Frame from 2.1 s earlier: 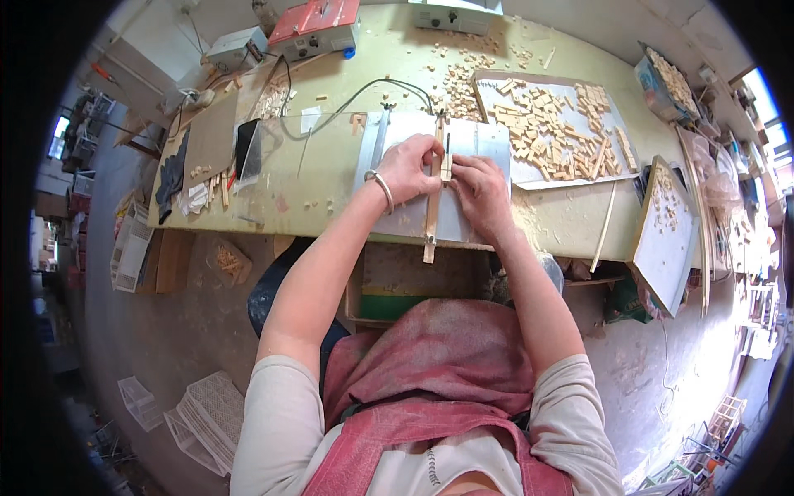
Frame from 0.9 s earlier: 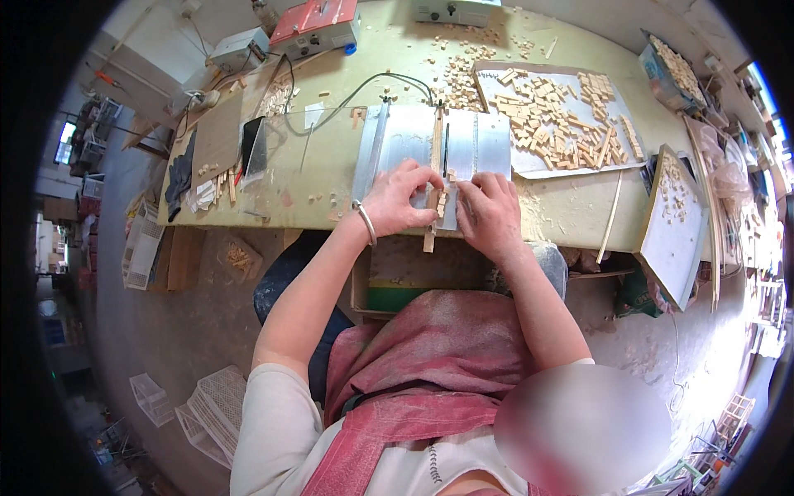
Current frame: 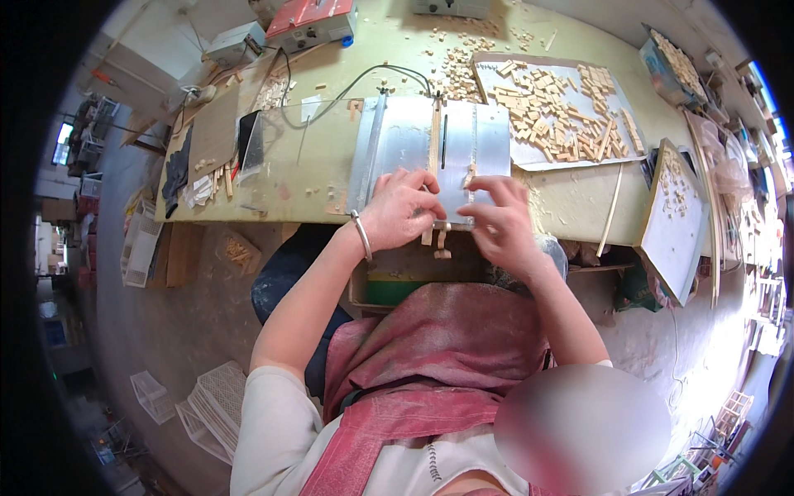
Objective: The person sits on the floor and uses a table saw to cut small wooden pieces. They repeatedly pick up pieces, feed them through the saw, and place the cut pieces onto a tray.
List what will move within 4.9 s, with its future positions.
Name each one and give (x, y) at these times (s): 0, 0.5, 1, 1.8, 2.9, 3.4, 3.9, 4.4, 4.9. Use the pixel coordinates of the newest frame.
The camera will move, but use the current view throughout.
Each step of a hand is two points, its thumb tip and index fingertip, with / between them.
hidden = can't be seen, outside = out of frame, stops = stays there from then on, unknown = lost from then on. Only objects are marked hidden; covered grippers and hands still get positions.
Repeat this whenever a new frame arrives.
long thin wooden stick: (610, 211) (617, 202) (612, 225) (531, 130) (617, 204) stops
left hand: (429, 218)/(436, 216) (337, 257)/(339, 230) (274, 289)/(266, 269) (281, 285)/(277, 267) (286, 284)/(284, 265) stops
right hand: (479, 223)/(465, 213) (599, 231)/(610, 225) (628, 268)/(627, 262) (571, 156)/(569, 149) (542, 153)/(539, 144) (529, 145)/(526, 138) (526, 148)/(523, 125) stops

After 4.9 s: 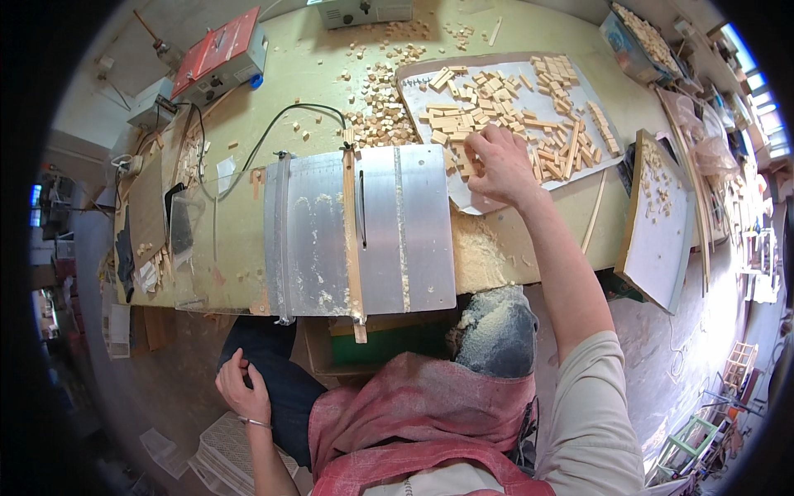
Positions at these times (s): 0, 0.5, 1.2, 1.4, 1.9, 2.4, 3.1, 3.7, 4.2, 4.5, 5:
row of small wooden blocks: (474, 164) (474, 168) (377, 270) (379, 273) (380, 267) (378, 267) (376, 265) (374, 245) (373, 226) (372, 212) (376, 237)
left hand: (250, 370)/(240, 352) (250, 369)/(241, 351) (347, 337)/(333, 302) (362, 305)/(355, 268) (368, 287)/(364, 253) (367, 284)/(363, 254) (369, 280)/(360, 243) (368, 258)/(360, 229) (367, 241)/(358, 211) (367, 230)/(358, 201) (364, 274)/(358, 240)
right hand: (478, 179)/(474, 151) (479, 185)/(483, 153) (394, 295)/(397, 238) (399, 309)/(408, 238) (385, 308)/(396, 244) (386, 315)/(393, 259) (395, 281)/(385, 264) (393, 262)/(384, 246) (391, 244)/(384, 227) (389, 229)/(384, 213) (394, 248)/(393, 236)

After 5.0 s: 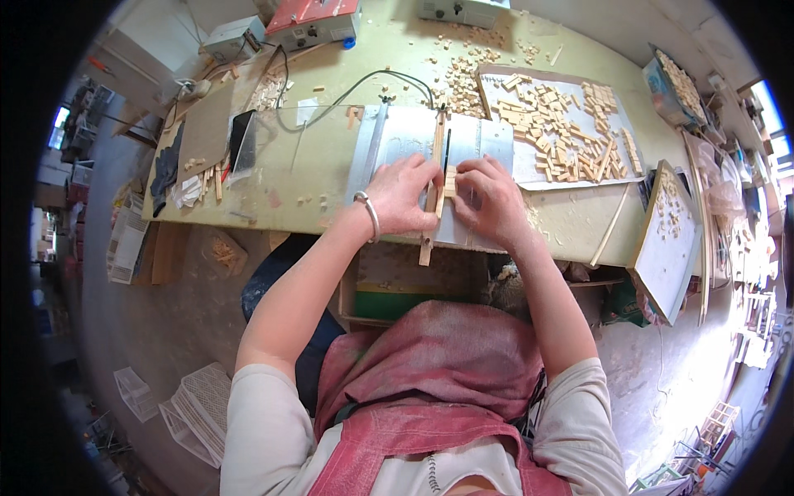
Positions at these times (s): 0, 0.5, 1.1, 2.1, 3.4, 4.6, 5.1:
row of small wooden blocks: (448, 185) (440, 205) (443, 190) (446, 163) (443, 207) hidden hidden
left hand: (430, 215)/(431, 185) (430, 217)/(432, 188) (434, 205)/(434, 176) (438, 178)/(436, 148) (434, 218)/(435, 191) (327, 248)/(320, 221) (326, 251)/(320, 223)
right hand: (461, 197)/(464, 186) (451, 222)/(451, 205) (453, 209)/(453, 193) (455, 179)/(457, 155) (457, 210)/(454, 197) (538, 170)/(539, 164) (505, 155)/(511, 145)

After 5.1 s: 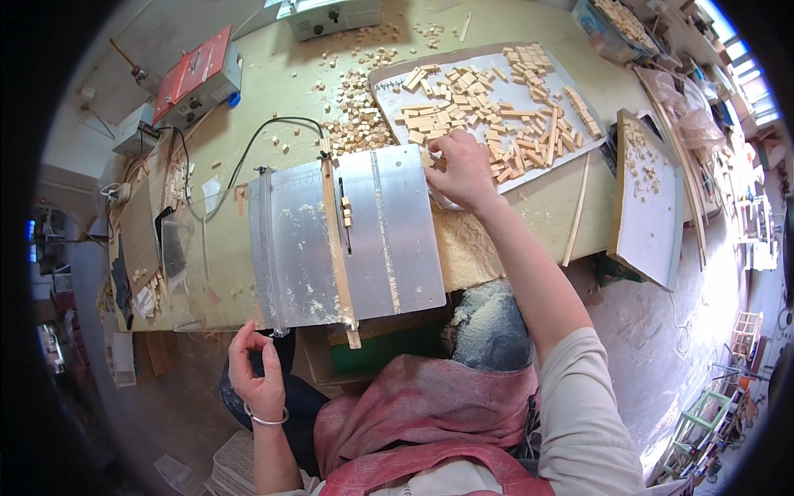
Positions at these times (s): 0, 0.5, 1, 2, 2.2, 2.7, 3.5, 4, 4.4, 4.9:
row of small wooden blocks: (438, 161) (449, 171) (453, 169) (380, 270) (368, 271) (364, 275) (362, 286) stops
left hand: (267, 346)/(250, 323) (270, 347)/(253, 324) (268, 347)/(253, 325) (368, 311)/(354, 273) (363, 294)/(350, 255) (360, 296)/(347, 262) (361, 323)/(350, 301) (315, 331)/(306, 321) (347, 370)/(343, 362) (419, 399)/(410, 402)
right hand: (430, 169)/(435, 154) (454, 187)/(458, 165) (451, 183)/(456, 151) (391, 317)/(404, 237) (376, 320)/(379, 246) (388, 310)/(387, 252) (384, 301)/(380, 293) (420, 272)/(416, 264) (433, 320)/(424, 312) (444, 411)/(453, 405)

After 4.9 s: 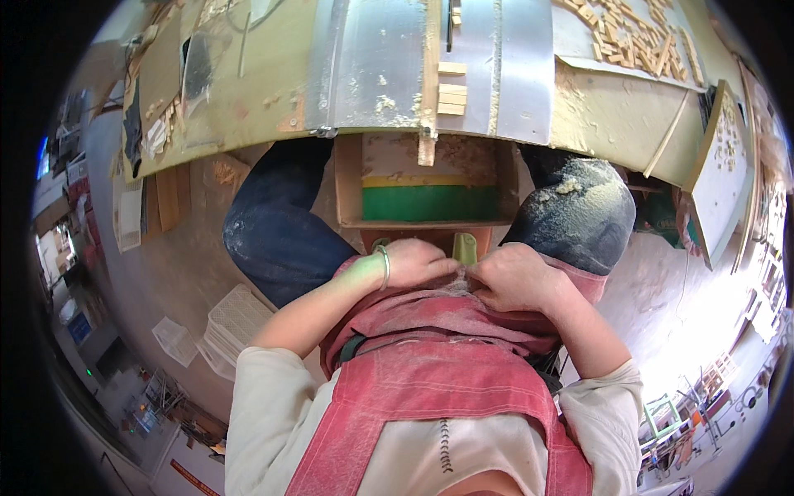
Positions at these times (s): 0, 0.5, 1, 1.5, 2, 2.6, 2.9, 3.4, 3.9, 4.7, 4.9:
single small wooden block: hidden hidden hidden hidden hidden hidden hidden hidden (565, 46) (457, 107) hidden
left hand: (454, 267)/(438, 269) (440, 227)/(437, 214) (455, 194)/(454, 181) (447, 199)/(453, 188) (412, 214)/(417, 189) (389, 117)/(382, 86) (440, 114)/(438, 62) (439, 114)/(445, 79) (431, 116)/(431, 75) (440, 112)/(446, 66) (442, 113)/(446, 66)
right hand: (480, 288)/(491, 284) (477, 288)/(486, 280) (479, 287)/(483, 282) (477, 284)/(480, 279) (465, 268)/(469, 255) (492, 120)/(501, 81) (472, 116)/(484, 76) (595, 82)/(596, 82) (567, 55)/(572, 57) (480, 99)/(483, 94) (476, 113)/(477, 106)

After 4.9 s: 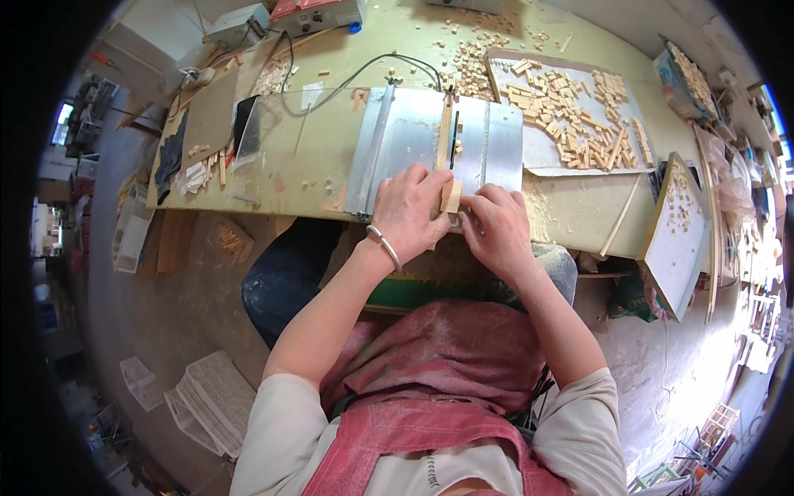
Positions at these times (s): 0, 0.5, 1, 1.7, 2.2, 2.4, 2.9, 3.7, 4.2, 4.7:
row of small wooden blocks: (452, 196) (451, 195) (450, 187) (453, 165) (455, 148) (456, 143) (460, 186) (448, 183) (450, 171) (452, 157)
left hand: (441, 214)/(447, 179) (442, 214)/(447, 180) (437, 203)/(441, 171) (442, 179)/(442, 152) (446, 163)/(445, 136) (448, 159)/(445, 133) (433, 213)/(434, 190) (444, 200)/(441, 170) (442, 186)/(443, 157) (444, 172)/(443, 143)
right hand: (465, 214)/(466, 210) (464, 210)/(466, 185) (462, 209)/(461, 179) (462, 184)/(463, 157) (464, 166)/(466, 141) (464, 160)/(466, 136) (470, 202)/(474, 176) (460, 203)/(466, 179) (541, 161)/(544, 152) (551, 159)/(552, 153)

